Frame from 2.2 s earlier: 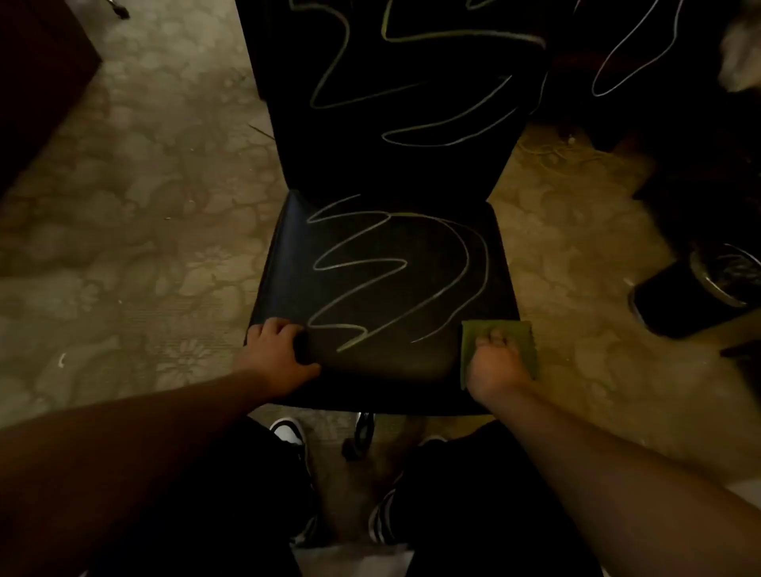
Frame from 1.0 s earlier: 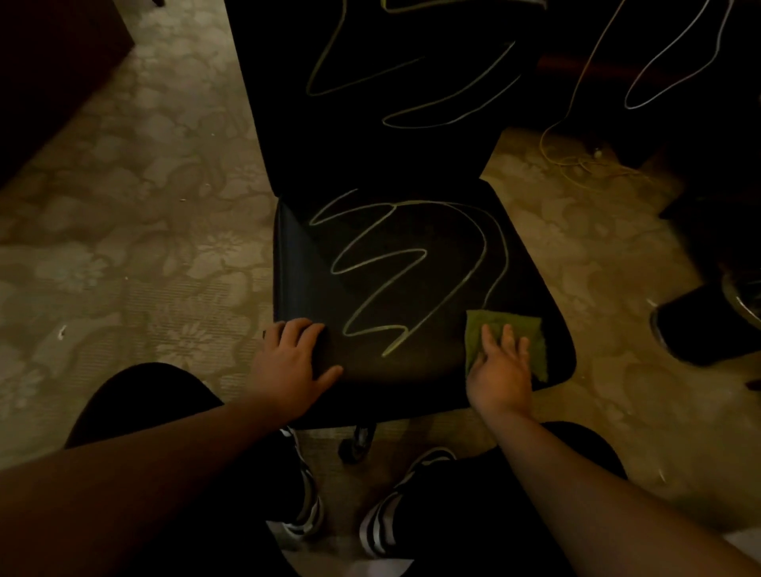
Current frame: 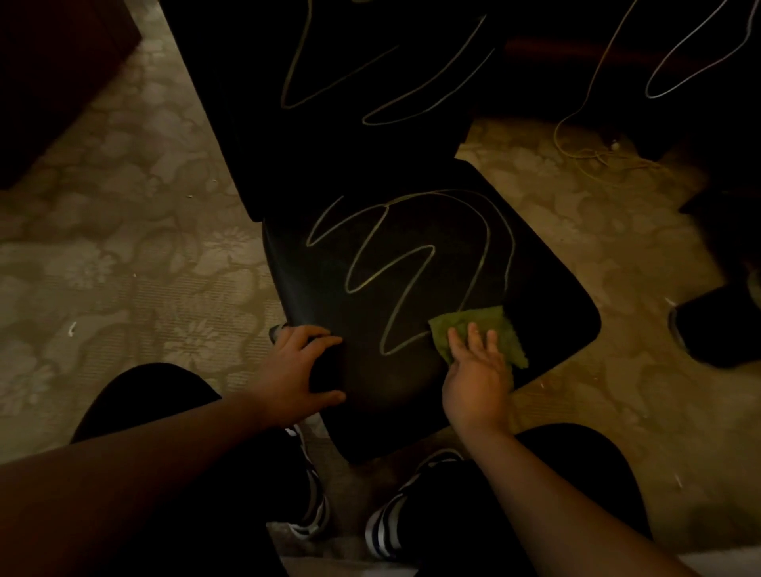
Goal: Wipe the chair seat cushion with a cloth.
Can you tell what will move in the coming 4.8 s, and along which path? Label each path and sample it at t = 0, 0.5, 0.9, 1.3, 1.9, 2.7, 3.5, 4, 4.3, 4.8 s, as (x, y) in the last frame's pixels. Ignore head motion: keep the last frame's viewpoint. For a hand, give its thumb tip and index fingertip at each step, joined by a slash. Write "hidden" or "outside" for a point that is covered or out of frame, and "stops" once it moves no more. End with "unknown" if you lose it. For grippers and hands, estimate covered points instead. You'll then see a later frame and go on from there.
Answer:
green cloth: (477, 333) (442, 330) (444, 328) (414, 335) (438, 315) (400, 303) (337, 296) (346, 264) (320, 257) (344, 264)
black swivel chair: (371, 202) (358, 204) (352, 205) (346, 208) (336, 214) (325, 219) (318, 219) (318, 214) (322, 210) (339, 197)
left hand: (345, 394)/(337, 337) (355, 389)/(346, 333) (339, 378)/(323, 314) (351, 387)/(332, 327) (344, 355)/(313, 309) (323, 341)/(293, 299) (320, 333)/(279, 297) (324, 324)/(278, 290) (333, 322)/(274, 275) (311, 301)/(297, 264)
right hand: (458, 362)/(454, 327) (438, 369)/(418, 327) (434, 368)/(418, 322) (414, 377)/(389, 336) (426, 355)/(413, 311) (383, 337)/(381, 296) (331, 336)/(313, 299) (329, 293)/(327, 257) (320, 284)/(303, 257) (340, 298)/(322, 266)

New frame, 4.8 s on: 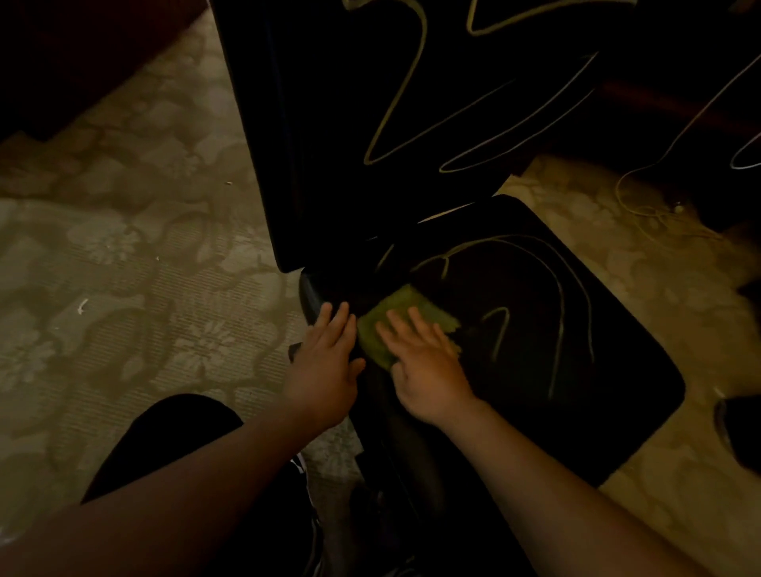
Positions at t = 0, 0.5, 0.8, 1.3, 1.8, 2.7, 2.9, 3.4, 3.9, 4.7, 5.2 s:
green cloth: (407, 320) (484, 336) (511, 348) (468, 356) (509, 360) (533, 379) (486, 387) (579, 395) (501, 391) (489, 369) (540, 322)
black swivel chair: (411, 238) (426, 242) (439, 242) (472, 245) (481, 246) (522, 256) (527, 261) (545, 268) (581, 295) (601, 328) (596, 338)
left hand: (361, 356)/(352, 307) (418, 398)/(385, 346) (406, 386)/(379, 331) (407, 369)/(384, 319) (426, 380)/(392, 333) (397, 336)/(387, 297) (447, 391)/(443, 346) (438, 382)/(433, 337) (451, 374)/(441, 330) (429, 352)/(427, 312) (430, 344)/(422, 307)
right hand: (396, 359)/(381, 316) (470, 366)/(465, 327) (485, 370)/(493, 332) (454, 390)/(448, 348) (482, 389)/(487, 349) (503, 397)/(512, 359) (452, 431)/(454, 385) (550, 409)/(557, 374) (468, 432)/(467, 387) (465, 406)/(462, 361) (509, 338)/(524, 306)

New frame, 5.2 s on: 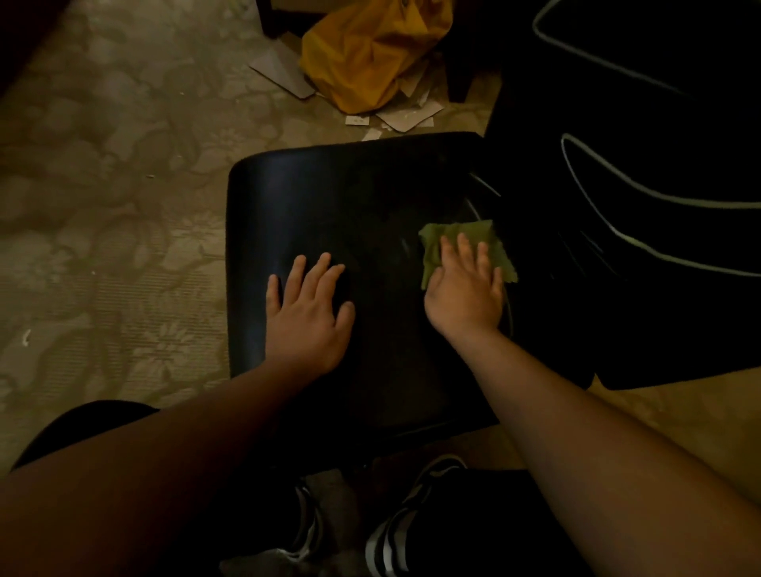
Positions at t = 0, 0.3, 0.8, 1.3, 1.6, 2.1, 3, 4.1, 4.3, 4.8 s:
green cloth: (466, 249) (374, 257) (462, 247) (426, 310) (525, 308) (495, 328) (525, 315) (487, 242) (491, 227) (475, 200)
black swivel chair: (517, 252) (522, 262) (537, 281) (532, 279) (534, 271) (533, 268) (524, 264) (527, 276) stops
left hand: (350, 297)/(338, 260) (341, 296)/(327, 253) (338, 284)/(330, 242) (364, 298)/(346, 257) (380, 300)/(353, 256) (414, 333)/(415, 285) (434, 339)/(422, 286) (450, 251)/(445, 214) (450, 250)/(440, 211) (441, 209)/(434, 174)
right hand: (437, 272)/(448, 235) (356, 293)/(343, 259) (435, 268)/(443, 234) (408, 346)/(404, 303) (503, 332)/(514, 294) (474, 358)/(478, 313) (503, 336)/(516, 295) (460, 275)/(463, 233) (474, 250)/(477, 214) (452, 226)/(451, 193)

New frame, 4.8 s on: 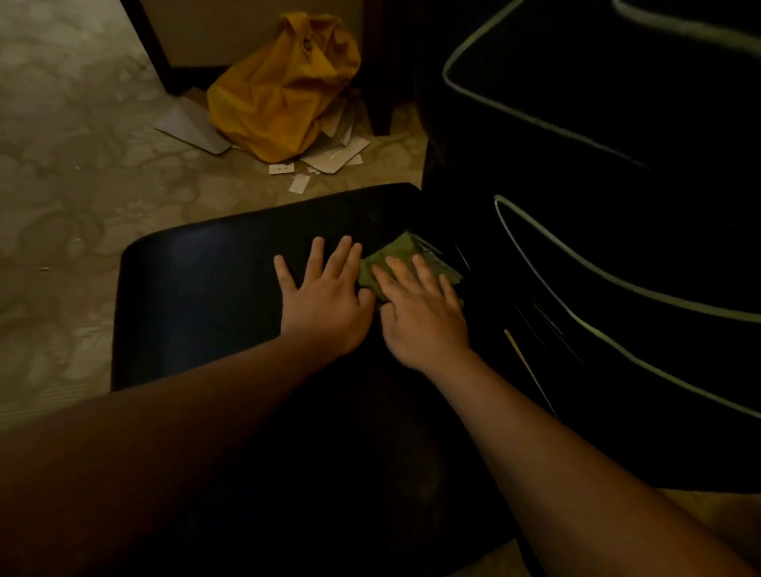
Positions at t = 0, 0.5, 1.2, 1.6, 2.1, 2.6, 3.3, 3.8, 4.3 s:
green cloth: (407, 263) (380, 232) (387, 188) (361, 196) (406, 209) (464, 289) (503, 380) (518, 457) (473, 434)
black swivel chair: (483, 312) (488, 308) (488, 308) (488, 308) (488, 308) (488, 308) (488, 308) (488, 308) (476, 295)
left hand: (369, 281)/(355, 238) (358, 274)/(336, 230) (357, 274)/(337, 232) (358, 274)/(336, 231) (361, 276)/(336, 233) (371, 290)/(338, 247) (451, 384)/(420, 322) (447, 384)/(420, 322) (355, 395)/(344, 335)
right hand: (386, 298)/(378, 258) (358, 271)/(348, 229) (379, 204)/(382, 175) (350, 202)/(345, 178) (400, 236)/(420, 195) (454, 326)/(478, 295) (484, 427)/(517, 381) (491, 524)/(550, 482) (447, 477)/(465, 410)

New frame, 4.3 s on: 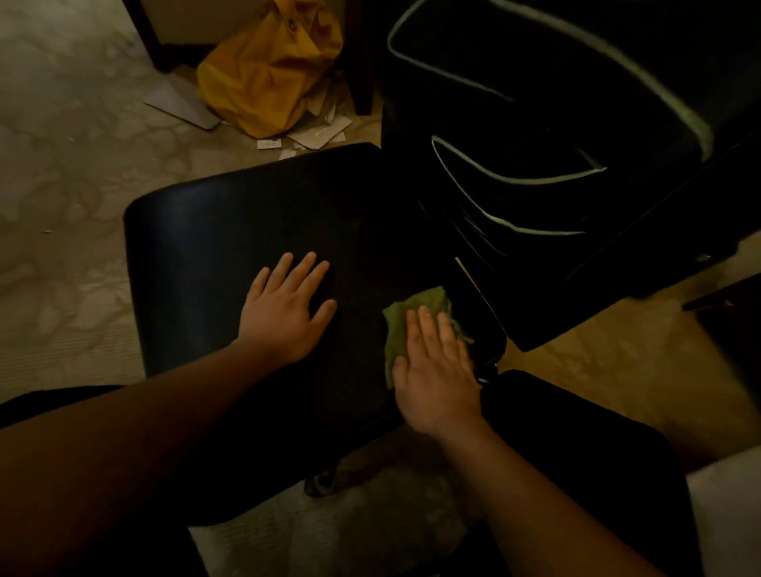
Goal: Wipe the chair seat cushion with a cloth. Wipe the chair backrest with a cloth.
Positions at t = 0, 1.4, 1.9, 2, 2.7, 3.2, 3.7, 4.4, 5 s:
green cloth: (421, 324) (345, 282) (325, 332) (334, 325) (91, 198) hidden hidden hidden hidden
black swivel chair: (438, 244) (308, 200) (245, 215) (223, 220) (60, 237) outside outside outside outside
left hand: (333, 299)/(325, 257) (227, 353)/(211, 340) (202, 346)/(189, 303) (186, 341)/(171, 296) outside unknown
right hand: (401, 353)/(416, 308) (324, 318)/(329, 276) (325, 374)/(309, 333) (335, 364)/(322, 321) (111, 207)/(90, 167) unknown

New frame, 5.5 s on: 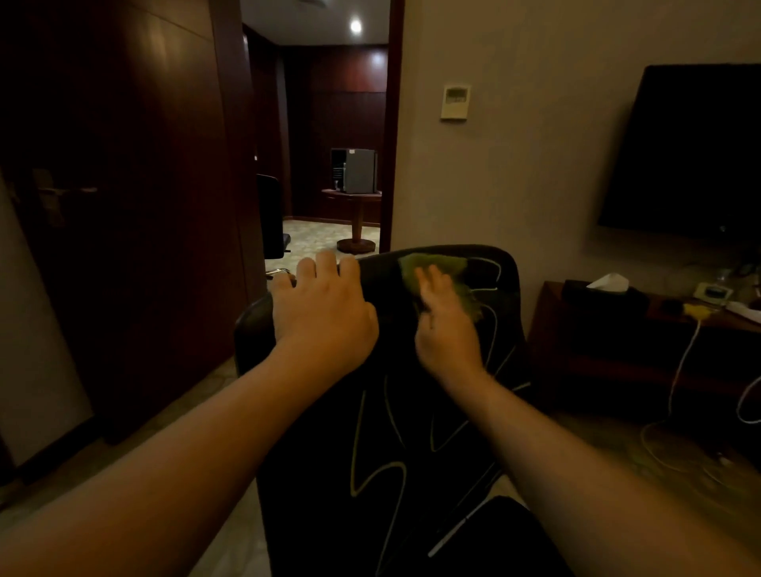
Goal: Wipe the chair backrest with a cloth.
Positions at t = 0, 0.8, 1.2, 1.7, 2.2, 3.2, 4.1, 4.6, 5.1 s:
green cloth: (438, 278) (504, 276) (419, 300) (511, 284) (502, 286) (449, 317) (433, 364) (542, 340) (531, 361)
black swivel chair: (404, 470) (407, 458) (407, 463) (410, 456) (402, 457) (409, 463) (419, 454) (420, 448) (424, 445)
left hand: (371, 300)/(350, 263) (381, 303)/(369, 252) (376, 304)/(373, 251) (379, 298)/(378, 249) (358, 284)/(381, 248) (391, 288)/(388, 251) (422, 314)/(427, 269) (435, 342)/(440, 303) (431, 342)/(450, 309)
right hand: (428, 311)/(421, 268) (493, 294)/(495, 267) (405, 335)/(388, 306) (510, 312)/(507, 283) (495, 305)/(494, 281) (441, 352)/(437, 307) (429, 404)/(410, 366) (520, 367)/(525, 326) (523, 404)/(510, 356)

